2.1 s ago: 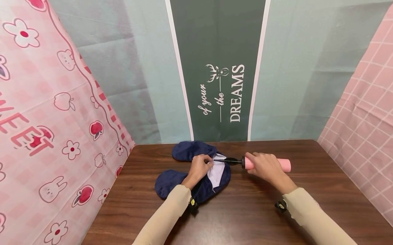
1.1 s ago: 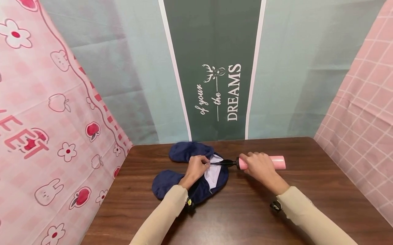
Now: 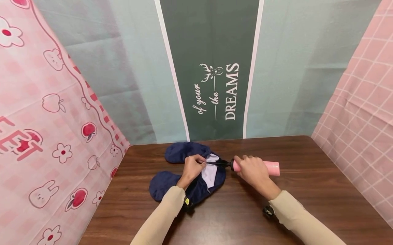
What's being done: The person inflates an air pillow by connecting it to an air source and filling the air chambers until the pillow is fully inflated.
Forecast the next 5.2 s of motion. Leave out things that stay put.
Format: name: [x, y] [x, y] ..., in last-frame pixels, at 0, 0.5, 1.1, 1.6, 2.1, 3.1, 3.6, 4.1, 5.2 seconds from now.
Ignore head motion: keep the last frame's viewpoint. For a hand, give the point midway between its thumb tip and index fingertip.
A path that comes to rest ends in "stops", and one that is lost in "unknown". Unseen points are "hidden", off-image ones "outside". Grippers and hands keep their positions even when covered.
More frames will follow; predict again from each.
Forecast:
navy U-shaped air pillow: [202, 182] [201, 183] [201, 182] [199, 182] [197, 182] [194, 182] [197, 180] [196, 180] [185, 174]
pink hand air pump: [243, 166] [242, 167] [240, 167] [238, 166] [237, 164] [234, 160] [234, 158] [234, 157] [248, 150]
left hand: [209, 164] [208, 164] [207, 164] [205, 163] [204, 161] [221, 156] [223, 163] [222, 161] [209, 158]
right hand: [243, 165] [242, 167] [240, 167] [238, 166] [237, 165] [233, 160] [232, 158] [233, 158] [251, 154]

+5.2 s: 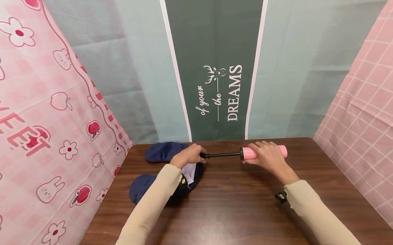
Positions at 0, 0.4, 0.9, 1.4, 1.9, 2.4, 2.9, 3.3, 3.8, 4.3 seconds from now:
pink hand air pump: [250, 153] [249, 155] [235, 160] [230, 161] [239, 158] [237, 159] [231, 159] [234, 159] [244, 157] [233, 161]
left hand: [210, 159] [209, 160] [216, 165] [216, 166] [214, 162] [215, 165] [217, 166] [216, 164] [212, 162] [217, 166]
right hand: [252, 157] [251, 157] [233, 162] [228, 162] [240, 160] [237, 160] [229, 161] [233, 160] [245, 159] [233, 163]

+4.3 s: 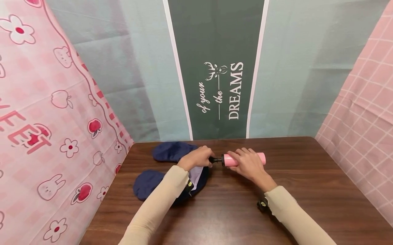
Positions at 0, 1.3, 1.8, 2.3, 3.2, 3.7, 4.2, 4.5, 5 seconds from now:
pink hand air pump: [235, 159] [248, 157] [235, 159] [235, 158] [237, 159] [229, 159] [234, 157] [241, 156] [237, 159]
left hand: [218, 165] [214, 160] [220, 163] [219, 162] [214, 161] [215, 163] [214, 160] [211, 159] [214, 163]
right hand: [234, 161] [249, 158] [234, 160] [235, 159] [238, 160] [227, 160] [233, 158] [243, 157] [236, 161]

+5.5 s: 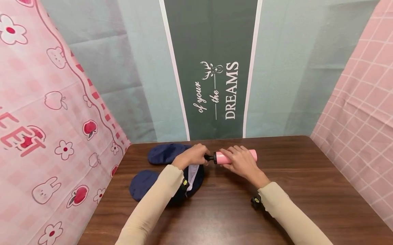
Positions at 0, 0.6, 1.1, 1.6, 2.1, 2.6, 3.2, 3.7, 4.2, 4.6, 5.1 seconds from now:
pink hand air pump: [227, 157] [235, 157] [240, 157] [227, 159] [227, 158] [237, 155] [229, 156] [225, 157] [233, 157] [242, 156] [228, 159]
right hand: [226, 159] [235, 158] [241, 158] [225, 160] [226, 160] [239, 157] [228, 158] [224, 159] [234, 159] [244, 158] [227, 160]

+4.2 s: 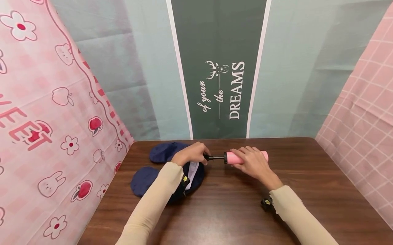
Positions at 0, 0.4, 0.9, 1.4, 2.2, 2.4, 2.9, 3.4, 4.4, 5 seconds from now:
pink hand air pump: [236, 157] [246, 157] [232, 159] [231, 156] [246, 156] [237, 158] [229, 158] [234, 157] [231, 158] [230, 156]
right hand: [237, 159] [248, 159] [230, 161] [230, 158] [248, 158] [238, 159] [228, 159] [234, 159] [230, 159] [229, 158]

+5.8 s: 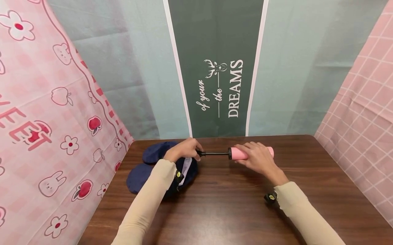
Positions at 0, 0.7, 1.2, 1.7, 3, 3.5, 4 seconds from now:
pink hand air pump: [239, 153] [222, 154] [232, 153] [233, 154] [236, 154] [232, 156] [225, 155]
right hand: [240, 155] [220, 156] [231, 155] [232, 155] [236, 156] [231, 158] [223, 157]

